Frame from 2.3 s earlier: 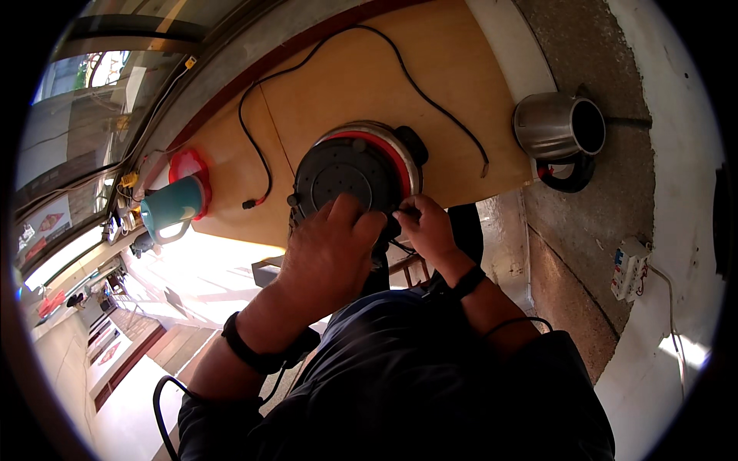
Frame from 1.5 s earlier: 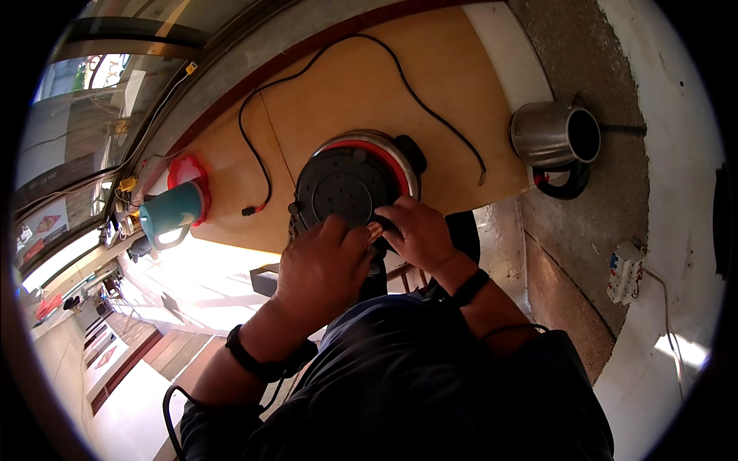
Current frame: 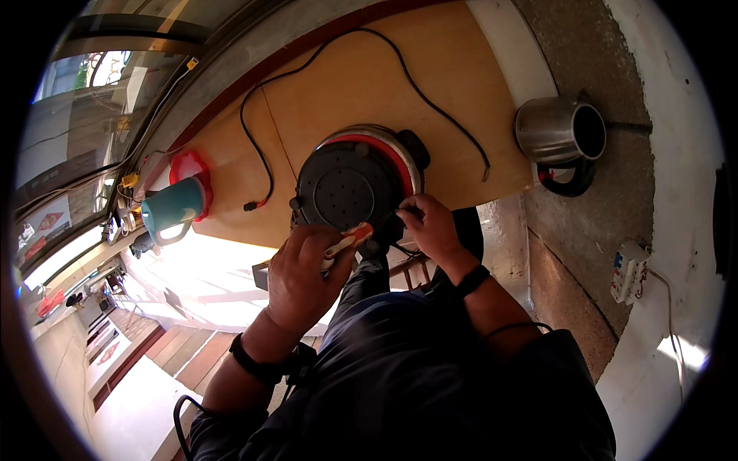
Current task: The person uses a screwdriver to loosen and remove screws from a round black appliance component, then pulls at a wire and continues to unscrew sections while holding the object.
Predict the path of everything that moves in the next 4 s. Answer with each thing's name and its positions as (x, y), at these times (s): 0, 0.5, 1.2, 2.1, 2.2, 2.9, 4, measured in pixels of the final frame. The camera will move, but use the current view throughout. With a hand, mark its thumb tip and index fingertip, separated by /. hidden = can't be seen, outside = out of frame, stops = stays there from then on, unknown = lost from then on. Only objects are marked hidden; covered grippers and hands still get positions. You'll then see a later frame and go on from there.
screwdriver with stars-and-stripes handle: (349, 239) (357, 235) (357, 229) (364, 234) (364, 234) (365, 237) (384, 234)
left hand: (348, 251)/(335, 237) (357, 248)/(343, 233) (356, 243)/(341, 221) (366, 250)/(348, 231) (366, 248)/(346, 232) (363, 255)/(349, 241) (383, 263)/(386, 242)

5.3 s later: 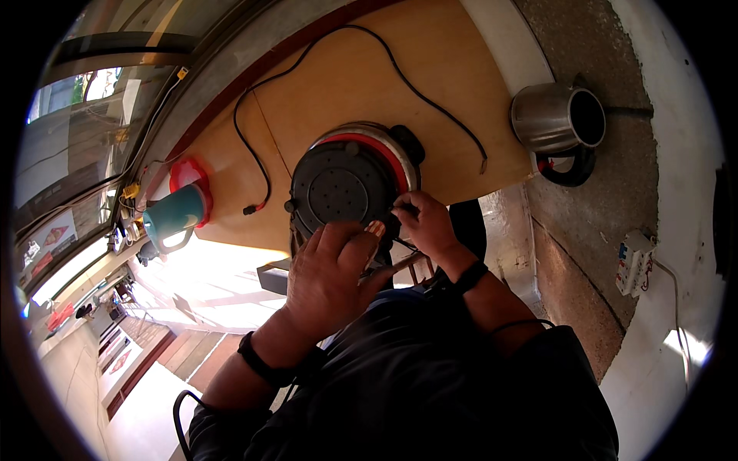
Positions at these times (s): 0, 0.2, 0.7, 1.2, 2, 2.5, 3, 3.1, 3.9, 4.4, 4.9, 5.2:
screwdriver with stars-and-stripes handle: (375, 232) (376, 230) (373, 232) (378, 232) (378, 236) (377, 252) (375, 269) (381, 266) (380, 264) (383, 272) (381, 269) (378, 267)
left hand: (373, 262)/(377, 235) (372, 261)/(377, 232) (373, 260)/(375, 232) (362, 269)/(382, 243) (379, 271)/(380, 245) (376, 267)/(375, 247) (374, 277)/(379, 246) (376, 279)/(379, 247) (386, 284)/(384, 252) (390, 282)/(385, 249) (390, 279)/(384, 245) (389, 280)/(381, 242)
right hand: (395, 211)/(398, 203) (395, 211)/(398, 202) (395, 212)/(398, 202) (395, 227)/(390, 207) (385, 239)/(379, 220) (382, 255)/(367, 224) (388, 257)/(374, 230) (390, 254)/(375, 227) (394, 249)/(381, 230) (397, 250)/(381, 229) stops

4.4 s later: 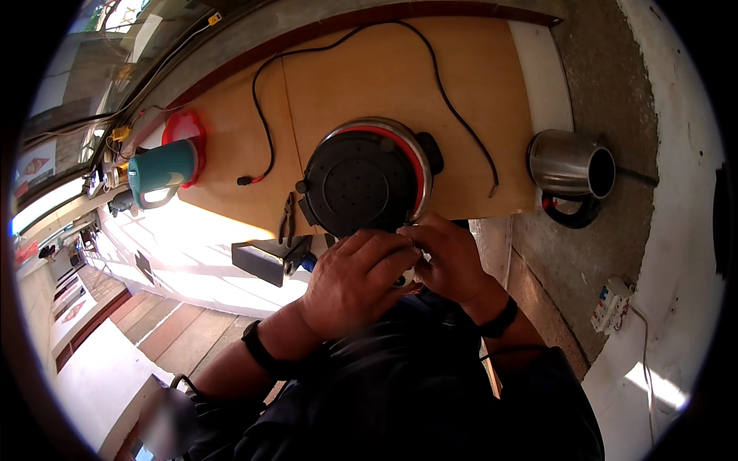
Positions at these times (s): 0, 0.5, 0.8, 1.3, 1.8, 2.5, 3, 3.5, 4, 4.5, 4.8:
screwdriver with stars-and-stripes handle: (405, 274) (403, 271) (400, 268) (399, 267) (400, 267) (400, 262) (402, 267) (398, 258) (402, 235) (402, 239) (403, 231)
left hand: (406, 286)/(414, 252) (407, 282)/(414, 248) (406, 283)/(411, 245) (407, 280)/(411, 244) (406, 276)/(411, 241) (402, 272)/(409, 237) (407, 276)/(412, 242) (412, 276)/(399, 236) (394, 264)/(399, 235) stops
right hand: (409, 254)/(401, 231) (406, 252)/(399, 225) (410, 250)/(398, 226) (402, 248)/(397, 226) (401, 249)/(397, 225) (401, 245)/(398, 226) (403, 249)/(399, 229) (401, 249)/(398, 223) (406, 223)/(415, 211) (399, 216)/(410, 208) (398, 214)/(408, 207)

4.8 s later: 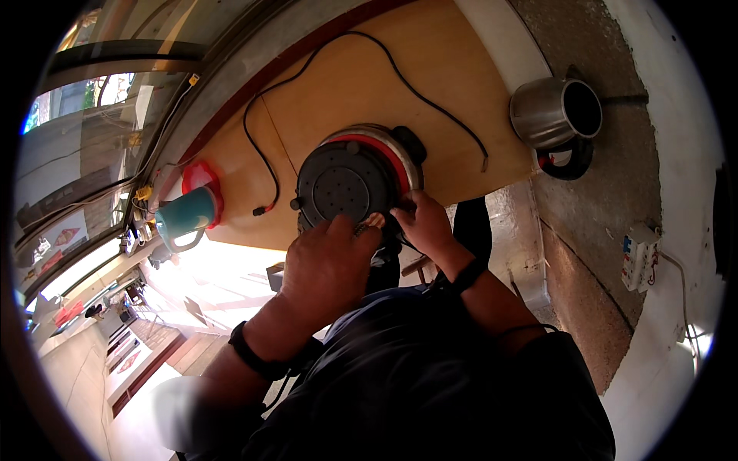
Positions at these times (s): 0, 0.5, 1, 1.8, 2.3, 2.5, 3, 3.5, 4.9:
screwdriver with stars-and-stripes handle: (372, 222) (379, 220) (381, 219) (380, 220) (283, 221) (260, 246) (268, 274) (277, 267) (267, 240)
round black and red electric cooker: (351, 188) (350, 188) (351, 187) (352, 188) (352, 191) (349, 193) (353, 192) (374, 183) (362, 187)
left hand: (376, 252)/(371, 223) (376, 257)/(371, 227) (381, 251)/(376, 221) (366, 252)/(379, 223) (286, 237)/(268, 216) (257, 257)/(246, 248) (263, 281)/(260, 277) (273, 275)/(275, 275) (276, 247)/(262, 249)
right hand: (393, 210)/(402, 201) (393, 212)/(403, 202) (392, 212)/(403, 203) (392, 212)/(403, 203) (396, 199)/(403, 181) (386, 167)/(387, 142) (376, 150)/(371, 134) (396, 127)/(397, 125) (401, 192)/(411, 146)

